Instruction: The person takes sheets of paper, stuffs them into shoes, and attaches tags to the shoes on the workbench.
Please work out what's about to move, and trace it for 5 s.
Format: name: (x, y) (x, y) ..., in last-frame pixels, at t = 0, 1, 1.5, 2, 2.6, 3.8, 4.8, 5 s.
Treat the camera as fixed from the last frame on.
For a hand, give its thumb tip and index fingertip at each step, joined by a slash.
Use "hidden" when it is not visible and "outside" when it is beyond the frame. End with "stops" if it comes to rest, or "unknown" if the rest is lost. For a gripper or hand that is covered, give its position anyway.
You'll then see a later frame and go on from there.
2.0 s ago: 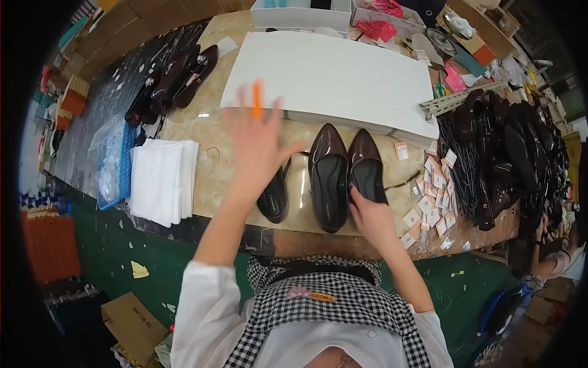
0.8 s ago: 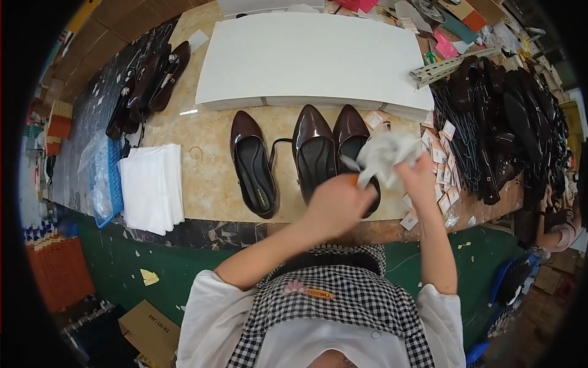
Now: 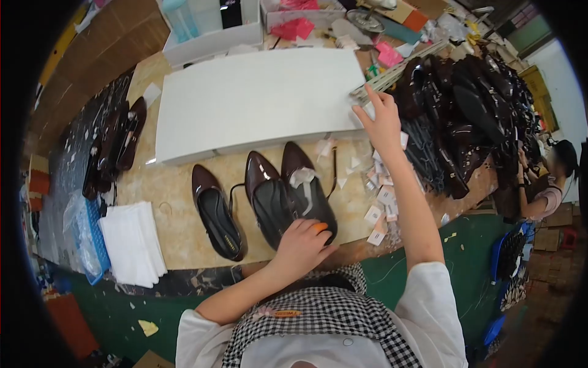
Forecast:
burgundy patent pointed shoe: (217, 212) (217, 212) (217, 212) (217, 212) (245, 202) stops
burgundy patent pointed shoe: (266, 199) (266, 199) (266, 199) (266, 199) (266, 199) hidden (282, 199) (289, 201)
burgundy patent pointed shoe: (308, 191) (321, 192) stops
white stuffing paper sheet: (262, 99) (250, 99) (301, 196) (282, 183) (236, 190) stops
white stuffing paper sheet: hidden hidden (255, 100) (255, 100) (255, 100) (307, 205) (269, 182) (276, 183)
left hand: (331, 246)/(326, 235) (251, 107)/(244, 91) (306, 250)/(309, 241) (253, 222)/(255, 213) (281, 243)/(274, 245) (312, 242)/(315, 231) (313, 246)/(306, 243) (284, 242)/(280, 224)
right hand: (350, 115)/(354, 94) (345, 210)/(344, 195) (332, 205)/(317, 193) (280, 201)/(270, 170) (241, 188)/(236, 162) (315, 199)/(300, 186) (279, 178)/(277, 153) (344, 166)/(345, 151)

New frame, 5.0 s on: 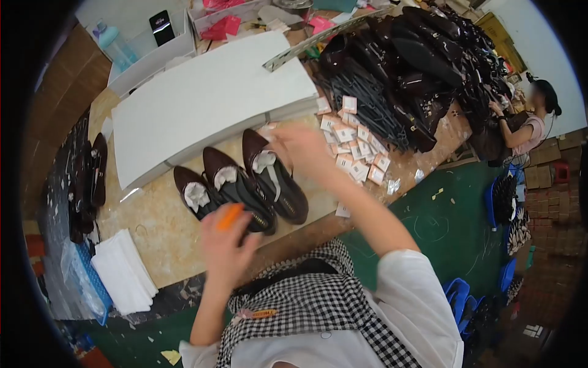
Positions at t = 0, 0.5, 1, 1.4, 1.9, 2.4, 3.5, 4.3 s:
burgundy patent pointed shoe: (200, 199) (177, 223) (182, 204) (201, 180) (203, 183) (181, 216) (156, 228) (156, 228)
burgundy patent pointed shoe: (239, 190) (239, 190) (239, 190) (239, 190) (239, 190) (239, 190) (197, 193) (193, 192)
white stuffing paper sheet: (196, 195) (163, 209) (169, 185) (194, 162) (196, 167) (171, 195) (153, 213) (153, 213)
white stuffing paper sheet: (226, 177) (226, 177) (226, 177) (226, 177) (226, 177) (226, 177) (189, 172) (187, 175)
black plastic support stick: hidden hidden (392, 114) (234, 166) (208, 183) (184, 219) (154, 237) (154, 237)
black plastic support stick: hidden hidden hidden hidden hidden hidden (332, 157) (221, 187)
left hand: (242, 232)/(234, 216) (171, 231)/(179, 218) (158, 222)/(189, 207) (178, 202)/(210, 181) (184, 214)/(202, 197) (168, 225)/(173, 219) (182, 210)/(206, 193) (174, 219)/(200, 196)
right hand: (285, 143)/(282, 128) (382, 130)/(384, 129) (391, 125)/(394, 124) (283, 202)/(270, 178) (224, 208)/(219, 197) (329, 148)/(321, 139) (271, 185)/(255, 166) (224, 215)/(222, 201)

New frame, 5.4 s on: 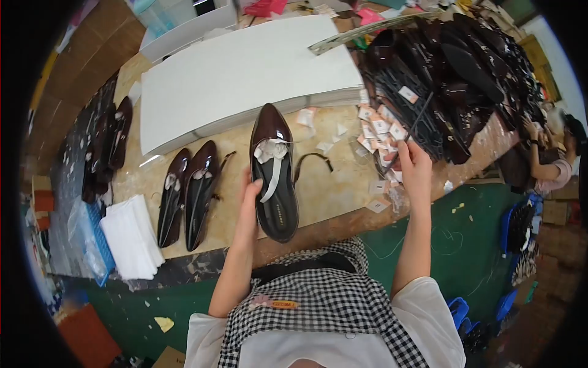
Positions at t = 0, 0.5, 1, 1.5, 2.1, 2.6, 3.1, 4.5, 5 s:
burgundy patent pointed shoe: (274, 173) (236, 160) (249, 170) (241, 169) (238, 170) (238, 170) (238, 170) (238, 170) (230, 199)
white stuffing paper sheet: (271, 151) (231, 141) (244, 146) (242, 153) (239, 161) (239, 161) (239, 161) (239, 161) hidden
black plastic support stick: (418, 120) (256, 160) (252, 170) hidden hidden (240, 183) (240, 183) (240, 183) (227, 206)
bundle of clear plastic tag fasteners: (390, 195) (390, 195) (390, 195) (385, 187) (421, 186) (461, 108) (425, 90) outside hidden
left hand: (266, 180)/(277, 173) (211, 176)/(232, 161) (234, 187)/(253, 174) (278, 194)/(272, 166) (255, 198)/(250, 178) (257, 203)/(253, 181) (287, 203)/(283, 176) (232, 198)/(207, 171) (214, 223)/(189, 189)
right hand: (394, 142)/(389, 143) (277, 188)/(271, 176) (266, 192)/(266, 178) (373, 186)/(387, 185) (441, 195)/(434, 184) (484, 128)/(470, 115) (467, 119)/(448, 100) outside (416, 153)/(410, 144)

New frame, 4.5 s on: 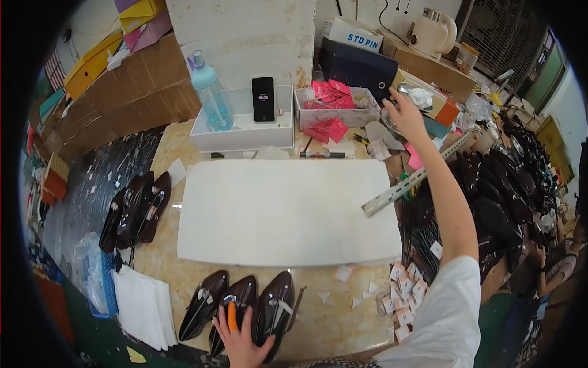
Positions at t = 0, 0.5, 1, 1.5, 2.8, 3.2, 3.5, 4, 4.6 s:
burgundy patent pointed shoe: (203, 305) (199, 304) (106, 212) hidden hidden hidden hidden hidden hidden
burgundy patent pointed shoe: (235, 311) (231, 311) (118, 219) hidden hidden hidden hidden hidden hidden
burgundy patent pointed shoe: (274, 313) (262, 329) (130, 244) hidden hidden hidden hidden hidden hidden
burgundy patent pointed shoe: hidden hidden hidden hidden (268, 323) (272, 342) (243, 336) (255, 338) (255, 338)
burgundy patent pointed shoe: hidden hidden hidden hidden (517, 167) (394, 285) (290, 339) (286, 344) (286, 344)
burgundy patent pointed shoe: hidden hidden hidden hidden (515, 188) (384, 295) (296, 324) (321, 329) (319, 325)
white stuffing paper sheet: (289, 212) (289, 212) (289, 212) (289, 212) (289, 212) (289, 212) (289, 212) (281, 208) outside
black plastic support stick: (273, 324) (258, 334) hidden hidden hidden hidden hidden hidden hidden
left hand: (267, 336)/(249, 311) (242, 342)/(226, 314) (128, 253)/(119, 248) (228, 277)/(228, 254) (255, 323)/(260, 311) (254, 338)/(270, 324) (238, 342)/(218, 323) (284, 227)/(276, 202) (307, 367)/(306, 358)
right hand: (386, 105)/(391, 93) (430, 315)/(428, 306) (416, 335)/(415, 325) (405, 339)/(409, 340) (505, 207)/(513, 201) (374, 332)/(382, 328) (296, 340)/(302, 330) (334, 352)/(335, 336) (330, 361)/(337, 329)

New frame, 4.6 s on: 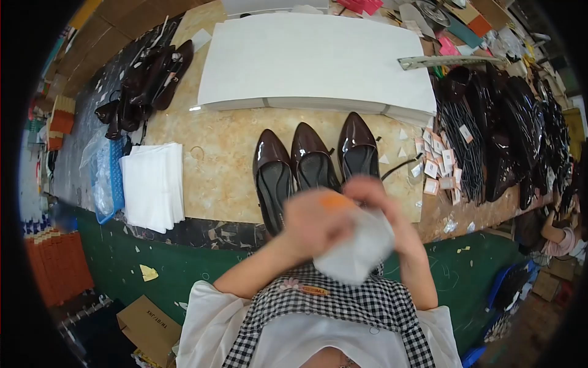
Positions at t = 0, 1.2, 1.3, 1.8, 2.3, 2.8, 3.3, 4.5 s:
burgundy patent pointed shoe: (358, 156) (370, 166) stops
white stuffing paper sheet: (356, 247) (366, 152) (365, 146) (366, 151) stops
white stuffing paper sheet: (314, 60) (314, 60) (314, 60) (320, 67) (311, 190) (302, 161) (317, 160) (317, 160)
white stuffing paper sheet: hidden hidden hidden hidden (302, 64) (302, 64) (300, 62) (270, 188)
left hand: (345, 209)/(346, 190) (378, 219)/(378, 201) (378, 219)/(377, 200) (348, 99)/(342, 89) (294, 155)/(289, 135) (344, 234)/(333, 226) (336, 79)/(322, 69) (299, 235)/(287, 230)
right hand: (369, 208)/(377, 167) (370, 149)/(380, 125) (368, 148)/(377, 123) (411, 178)/(417, 152) (325, 201)/(339, 140) (310, 166)/(304, 155) (337, 163)/(336, 138) (272, 183)/(259, 177)

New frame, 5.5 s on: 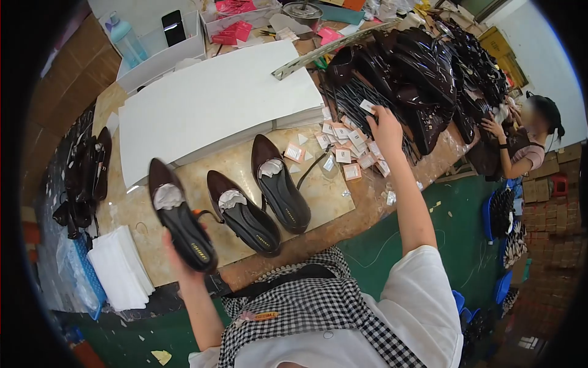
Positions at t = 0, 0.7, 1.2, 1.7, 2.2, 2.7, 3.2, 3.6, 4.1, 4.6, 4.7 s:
burgundy patent pointed shoe: (181, 215) (195, 194) (196, 197) (204, 212) (163, 236) stops
burgundy patent pointed shoe: (243, 213) (243, 213) (243, 213) (243, 213) (233, 211) (220, 204) (217, 201) (225, 214) (185, 223) stops
burgundy patent pointed shoe: (279, 184) (279, 184) (279, 184) (279, 184) (279, 184) (279, 184) (279, 184) (279, 184) (268, 204) (221, 197) (218, 201)
white stuffing paper sheet: (270, 168) (270, 168) (270, 168) (270, 168) (270, 168) (270, 168) (270, 168) (270, 168) (262, 190) (214, 182) (211, 186)
white stuffing paper sheet: (231, 200) (231, 200) (231, 200) (231, 200) (224, 195) (207, 184) (210, 184) (215, 192) (178, 202) stops
white stuffing paper sheet: (168, 196) (193, 174) (194, 178) (189, 187) (159, 216) stops
black plastic support stick: (372, 112) (226, 202) (209, 202) (206, 214) (162, 245) stops
black plastic support stick: hidden hidden hidden hidden (386, 120) (248, 203) (231, 201) (223, 214) (186, 230) stops
black plastic support stick: hidden hidden hidden hidden hidden hidden hidden hidden (389, 124) (237, 207) (229, 204)
left hand: (161, 230)/(187, 211) (171, 212)/(195, 193) (172, 221)/(197, 201) (184, 224)/(206, 214) (224, 227)/(207, 205) (212, 214)/(222, 205) (207, 219)/(201, 198) (206, 226)/(219, 217) (254, 211)/(235, 188) (205, 211)/(215, 198) (206, 216)/(211, 200)
right hand: (368, 115)/(371, 112) (244, 231)/(235, 211) (225, 232)/(219, 218) (260, 203)/(257, 196) (386, 124)/(391, 121) (286, 226)/(274, 209) (242, 222)/(237, 207) (241, 220)/(239, 212) (389, 132)/(391, 133) (261, 231)/(252, 215) (254, 229)/(246, 214)

